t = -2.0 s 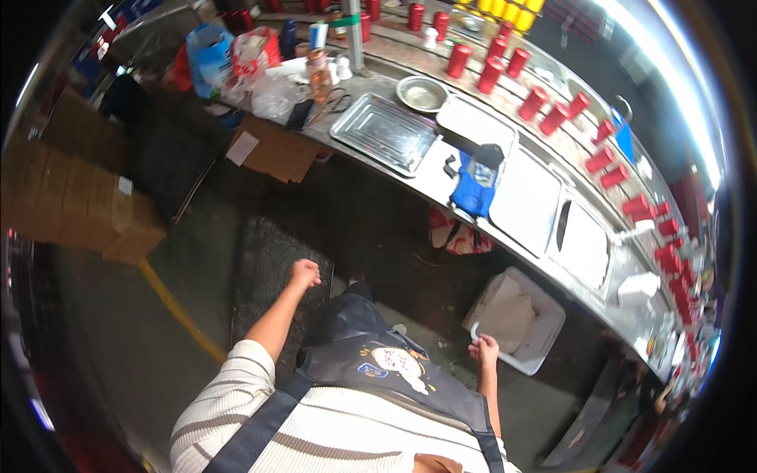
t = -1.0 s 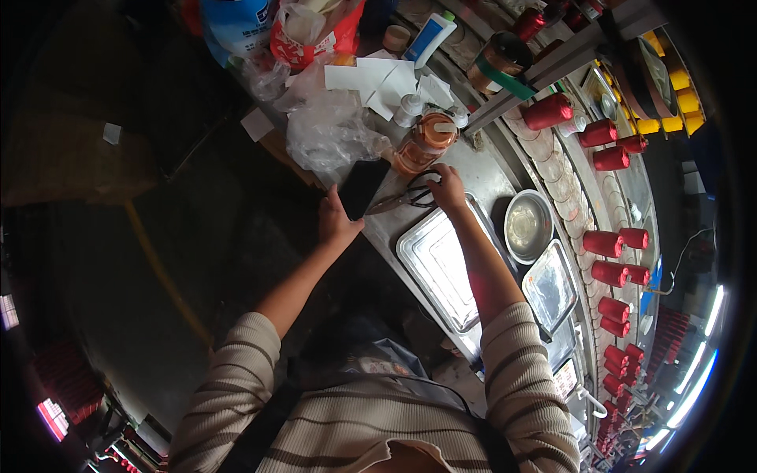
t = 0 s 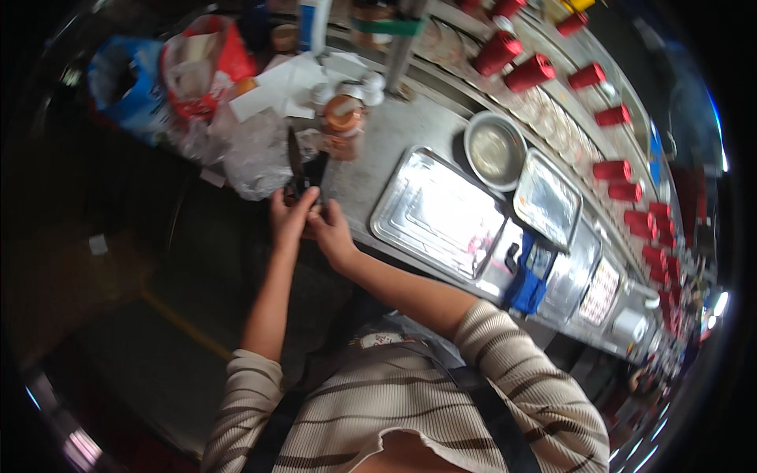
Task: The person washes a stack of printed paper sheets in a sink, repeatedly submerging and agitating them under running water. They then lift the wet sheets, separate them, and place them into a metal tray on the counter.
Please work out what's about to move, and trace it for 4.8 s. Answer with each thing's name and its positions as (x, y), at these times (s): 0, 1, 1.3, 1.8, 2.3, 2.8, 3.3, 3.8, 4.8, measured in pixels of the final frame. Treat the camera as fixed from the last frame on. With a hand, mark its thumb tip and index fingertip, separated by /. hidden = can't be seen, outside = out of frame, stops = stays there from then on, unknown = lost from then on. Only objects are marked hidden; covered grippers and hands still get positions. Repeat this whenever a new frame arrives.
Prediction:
black smartphone: (311, 175) (274, 169) (319, 190) hidden hidden hidden hidden hidden hidden
black-handled scissors: (297, 173) (259, 163) hidden hidden hidden hidden hidden hidden hidden
left hand: (312, 190)/(299, 189) (263, 179)/(251, 166) (363, 216)/(361, 199) (532, 311)/(540, 301) (525, 304)/(527, 301) (564, 308)/(569, 300) (576, 307)/(588, 296) stops
right hand: (309, 214)/(315, 211) (513, 312)/(517, 307) (511, 330)/(515, 326) (539, 326)/(545, 321) (541, 341)/(546, 337) (578, 333)/(585, 328) (581, 315)/(592, 308) stops

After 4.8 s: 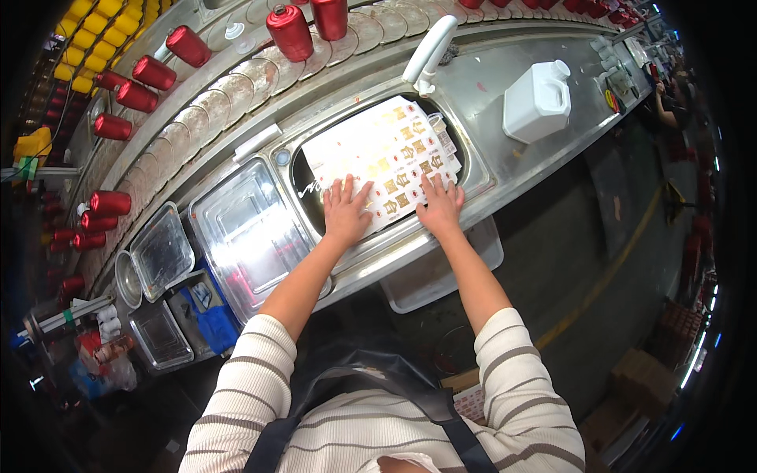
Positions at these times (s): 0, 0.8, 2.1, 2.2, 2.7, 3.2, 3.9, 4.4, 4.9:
left hand: (367, 216)/(368, 185) (353, 210)/(325, 181) (340, 207)/(315, 190) (341, 208)/(324, 196) (338, 207)/(325, 195) (339, 206)/(322, 196) (344, 208)/(330, 200) stops

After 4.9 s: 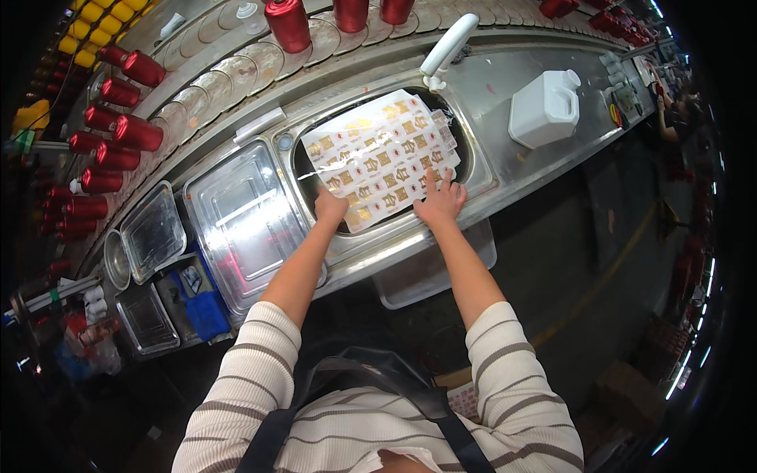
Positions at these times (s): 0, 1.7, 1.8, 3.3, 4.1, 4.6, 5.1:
left hand: (344, 199)/(325, 189) (402, 189)/(410, 155) (402, 189)/(410, 155) (403, 189)/(407, 158) (396, 189)/(402, 158) stops

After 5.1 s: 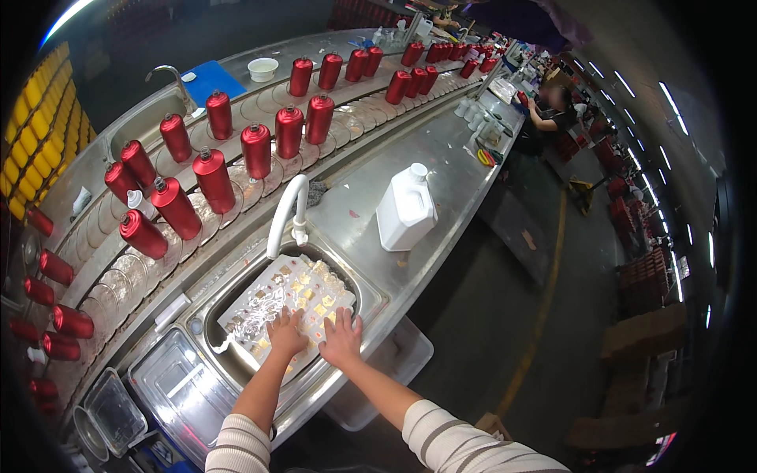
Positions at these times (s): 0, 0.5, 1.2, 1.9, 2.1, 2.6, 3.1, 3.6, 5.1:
left hand: (304, 339)/(300, 312) (307, 338)/(302, 310) (309, 338)/(303, 311) (284, 367)/(276, 359) (267, 392)/(258, 394) (313, 445)/(306, 422) (354, 459)/(341, 441) (440, 417)/(430, 413) (633, 213)/(633, 212)
right hand: (324, 341)/(329, 318) (326, 340)/(331, 318) (326, 340)/(331, 319) (320, 351)/(324, 334) (286, 392)/(283, 391) (354, 457)/(360, 456) (472, 446)/(480, 438) (580, 435)/(583, 433) (646, 307)/(644, 307)

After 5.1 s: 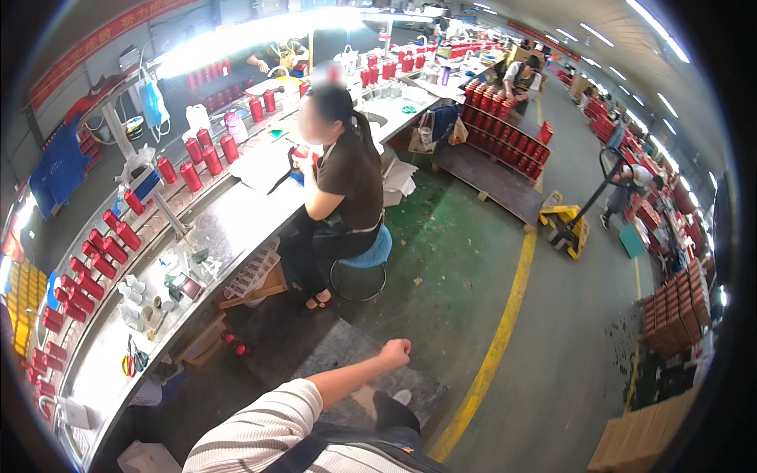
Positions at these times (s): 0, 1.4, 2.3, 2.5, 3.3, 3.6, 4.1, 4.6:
left hand: (404, 357)/(405, 354) (435, 147)/(431, 146) (397, 124)/(395, 122) stops
right hand: outside/(469, 472) (506, 173)/(506, 173) (413, 114)/(410, 114) (411, 110)/(408, 112) (406, 113)/(403, 115) stops

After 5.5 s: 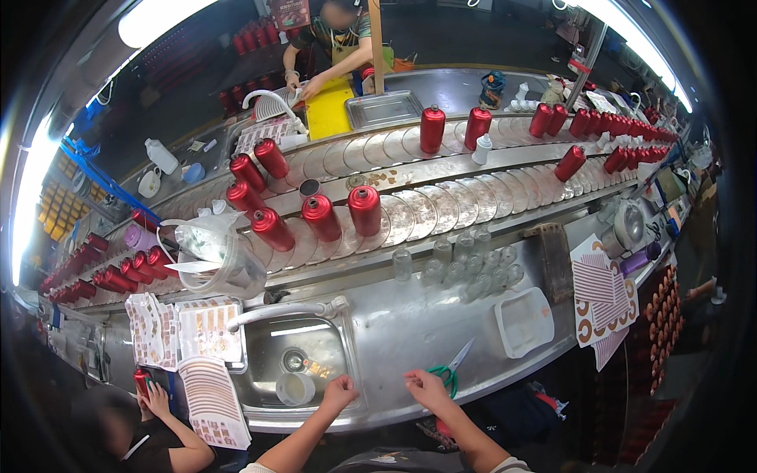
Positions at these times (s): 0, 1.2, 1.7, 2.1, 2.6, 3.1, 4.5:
stack of sheets printed with curved gold stripes: (272, 106) (272, 106) (272, 106) (272, 106) (272, 106) (272, 106) (314, 94)
left hand: (358, 393)/(348, 391) (360, 390)/(350, 389) (361, 390)/(352, 388) (360, 390)/(350, 388) (389, 348)/(377, 347) (344, 188)/(349, 189) (303, 99)/(303, 93)
right hand: (408, 384)/(407, 376) (408, 382)/(408, 376) (409, 381)/(409, 375) (408, 381)/(408, 374) (406, 324)/(402, 316) (414, 205)/(411, 194) (442, 158)/(416, 164)

